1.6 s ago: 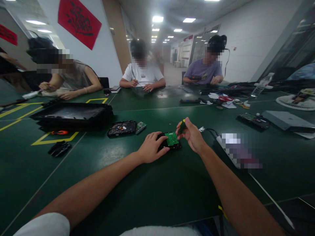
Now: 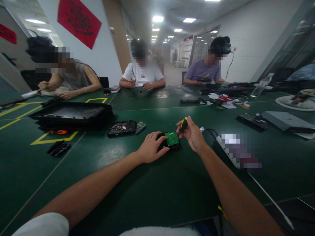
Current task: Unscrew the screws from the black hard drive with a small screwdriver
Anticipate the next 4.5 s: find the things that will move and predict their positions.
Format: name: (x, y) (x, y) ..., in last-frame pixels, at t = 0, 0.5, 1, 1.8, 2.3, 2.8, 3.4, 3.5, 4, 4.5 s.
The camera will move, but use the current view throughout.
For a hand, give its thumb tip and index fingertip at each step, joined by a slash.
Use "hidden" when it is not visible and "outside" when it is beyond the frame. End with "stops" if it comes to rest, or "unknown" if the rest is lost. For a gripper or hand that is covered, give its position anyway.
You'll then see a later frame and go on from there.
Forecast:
right hand: (189, 116)/(179, 124) (188, 117)/(180, 123) (187, 118)/(180, 124) (184, 120)/(179, 123) (188, 118)/(179, 121) (185, 120)/(181, 123) (188, 118)/(179, 123) (189, 117)/(179, 124) (183, 121)/(180, 124) (185, 119)/(178, 125)

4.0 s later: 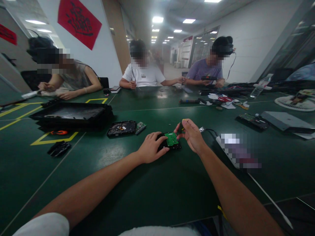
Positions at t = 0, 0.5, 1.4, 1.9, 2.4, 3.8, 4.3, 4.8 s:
right hand: (183, 121)/(180, 124) (185, 119)/(178, 125) (184, 120)/(179, 125) (189, 117)/(179, 124) (187, 118)/(181, 123) stops

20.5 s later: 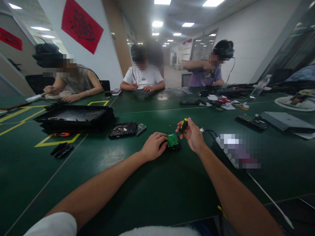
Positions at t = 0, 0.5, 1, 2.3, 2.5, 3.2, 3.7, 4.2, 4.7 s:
right hand: (189, 117)/(180, 124) (187, 119)/(183, 124) (186, 120)/(182, 123) (182, 122)/(183, 119) (183, 124)/(182, 117) (179, 126)/(181, 116) (179, 127)/(181, 116) (181, 126)/(181, 116) (179, 127)/(179, 117)

